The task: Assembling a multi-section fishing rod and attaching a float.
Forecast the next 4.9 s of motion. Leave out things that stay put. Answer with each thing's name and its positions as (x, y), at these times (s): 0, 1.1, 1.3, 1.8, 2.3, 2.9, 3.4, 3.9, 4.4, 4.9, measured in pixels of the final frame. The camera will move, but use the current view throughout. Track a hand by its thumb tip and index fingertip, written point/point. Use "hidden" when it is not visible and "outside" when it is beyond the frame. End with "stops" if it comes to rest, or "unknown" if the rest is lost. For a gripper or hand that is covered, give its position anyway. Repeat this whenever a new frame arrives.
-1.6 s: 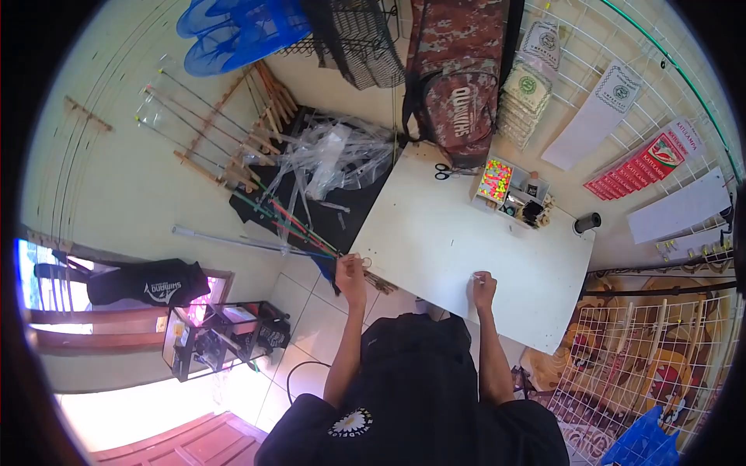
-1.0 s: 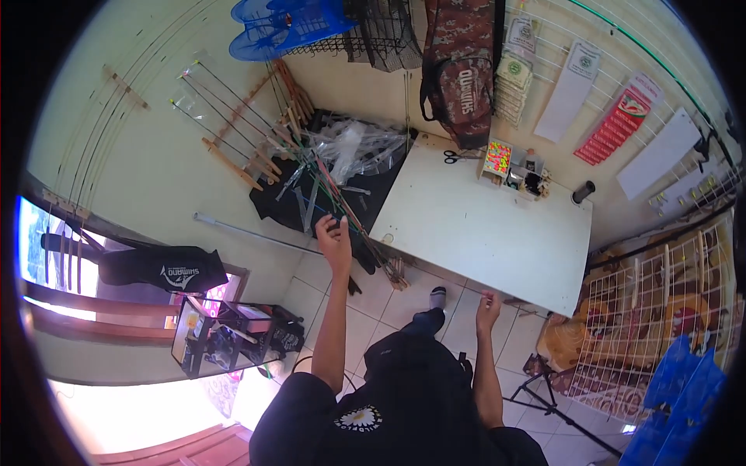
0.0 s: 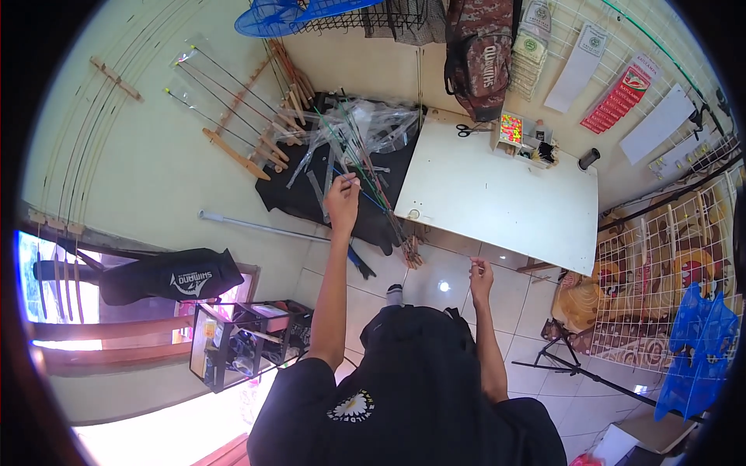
bundle of thin green and coloured fishing rods: (375, 191) (373, 176) (372, 175) (375, 178) (375, 177) (378, 182) (381, 183) (379, 184) (379, 179) (382, 179)
left hand: (357, 181)/(353, 177) (373, 181)/(356, 158) (374, 183)/(355, 160) (375, 184)/(362, 162) (376, 183)/(367, 166) (377, 181)/(368, 165) (381, 185)/(361, 162) (377, 206)/(354, 200) (377, 187)/(365, 180) (384, 185)/(380, 178)
right hand: (474, 262)/(472, 260) (372, 176)/(381, 172) (374, 178)/(380, 175) (377, 180)/(383, 177) (379, 178)/(382, 174) (386, 180)/(390, 178) (391, 179)/(391, 174) (384, 173)/(384, 170) (383, 175)/(385, 171) (387, 180)/(388, 174)

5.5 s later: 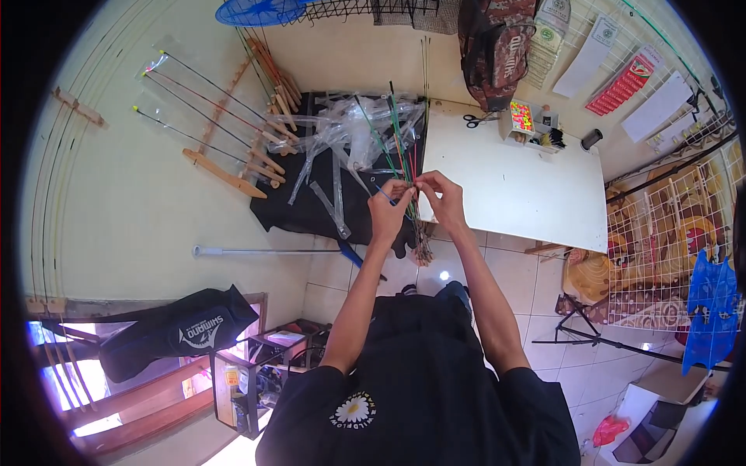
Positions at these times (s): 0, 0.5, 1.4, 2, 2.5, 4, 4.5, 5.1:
left hand: (410, 190)/(407, 186) (414, 189)/(411, 181) (414, 193)/(413, 179) (416, 192)/(415, 179) (416, 194)/(416, 173) (410, 175)/(405, 172) stops
right hand: (419, 185)/(419, 179) (421, 189)/(424, 179) (417, 219)/(417, 215) (419, 208)/(423, 202) (417, 207)/(421, 201) (418, 199)/(422, 190) (422, 183)/(428, 178) (428, 194)/(430, 189)

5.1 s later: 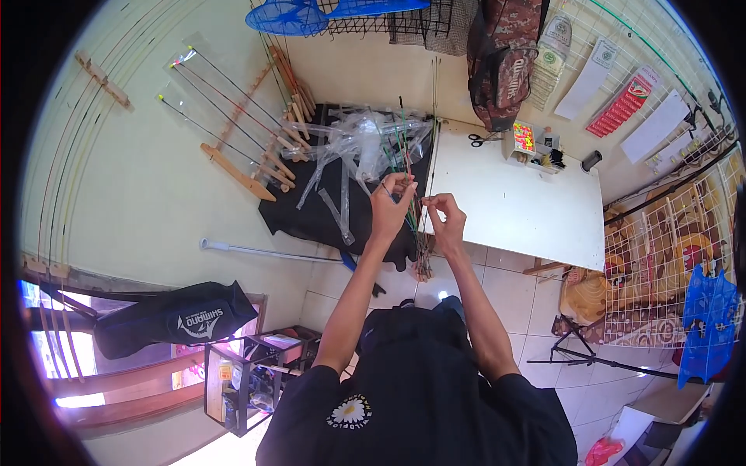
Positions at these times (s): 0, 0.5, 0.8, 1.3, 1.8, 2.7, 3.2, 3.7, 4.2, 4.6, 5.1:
red fishing rod with wooden handle: hidden hidden hidden hidden (427, 191) (427, 209) (447, 231) (457, 229) (486, 237) (541, 236) (620, 323)
left hand: (413, 185)/(410, 179) (414, 185)/(409, 176) (415, 185)/(411, 175) (418, 189)/(414, 182) (422, 191)/(416, 186) (429, 200)/(426, 192) (429, 192)/(421, 182) (425, 192)/(417, 180) (415, 190)/(398, 177) (479, 279)/(477, 255) (515, 336)/(522, 325)
right hand: (430, 204)/(432, 200) (423, 198)/(423, 186) (420, 199)/(420, 190) (425, 201)/(427, 193) (431, 195)/(432, 187) (426, 210)/(433, 202) (441, 233)/(437, 231) (452, 233)/(448, 228) (490, 229)/(487, 220) (545, 226)/(542, 216) (729, 300)/(731, 281)

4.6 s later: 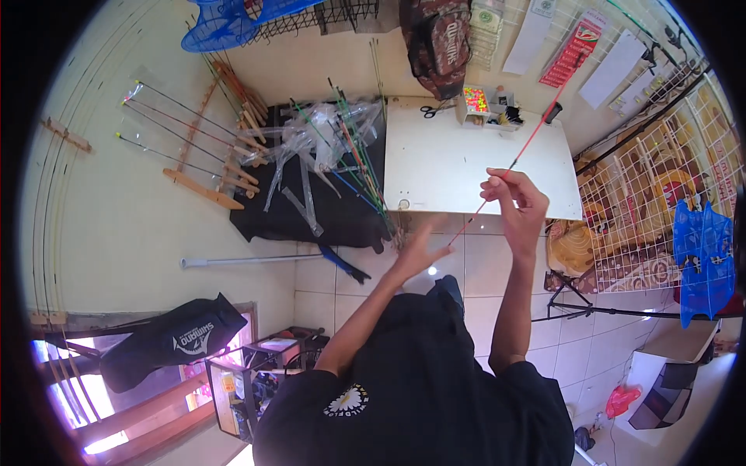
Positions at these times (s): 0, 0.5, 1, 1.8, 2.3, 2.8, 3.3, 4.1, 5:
red fishing rod with wooden handle: (494, 190) (613, 270) (654, 266) (587, 163) (545, 135) (584, 69) (586, 30) (511, 20) (502, 24)
left hand: (447, 246)/(441, 222) (498, 297)/(504, 286) (530, 256)/(530, 253) (441, 157)/(444, 153) (417, 151)/(421, 145) (461, 121)/(461, 114) (518, 108)/(515, 102) (507, 100)/(501, 96) (506, 120)/(494, 101)
right hand: (496, 180)/(492, 171) (719, 229)/(717, 210) unknown

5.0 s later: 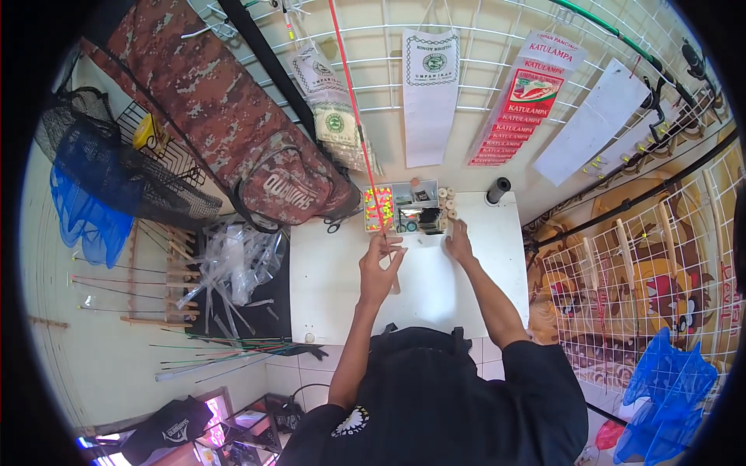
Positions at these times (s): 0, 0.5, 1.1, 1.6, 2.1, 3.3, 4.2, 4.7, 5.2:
red fishing rod with wooden handle: (359, 128) (353, 119) (370, 149) stops
small wooden spool of fishing line: hidden (451, 222) (446, 261) (425, 280) (425, 285) (429, 298) (426, 297) (420, 299) (414, 303)
left hand: (403, 252)/(387, 227) (396, 260)/(377, 235) (426, 286)/(411, 263) (421, 286)/(423, 265) (424, 295)/(424, 270) (433, 308)/(431, 288) (427, 305)/(427, 294) (416, 299)/(417, 288) (409, 302)/(411, 295)
right hand: (447, 239)/(451, 218) (453, 235)/(450, 221) (439, 269)/(449, 255) (433, 294)/(437, 279) (441, 289)/(445, 281) (444, 304)/(445, 299) (442, 300)/(442, 299) (453, 295)/(448, 301) (451, 304)/(447, 308)

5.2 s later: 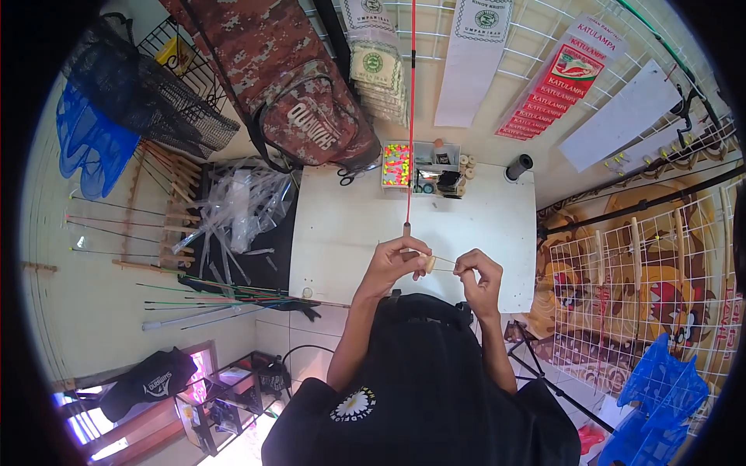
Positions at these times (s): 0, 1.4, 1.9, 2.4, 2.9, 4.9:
small wooden spool of fishing line: (428, 263) (425, 246) (422, 255) (380, 242) (364, 235) (371, 255)
rubber band: (444, 264) (450, 236) stops
left hand: (423, 261)/(425, 254) (425, 253)/(423, 238) (418, 255)/(418, 243) (379, 240)/(379, 232) (360, 234)/(361, 226) (370, 257)/(369, 247)
right hand: (465, 269)/(461, 272) (432, 255)/(436, 249) (447, 254)/(450, 251) (465, 258)/(465, 255) (484, 240)/(484, 242) (556, 233)/(550, 231)

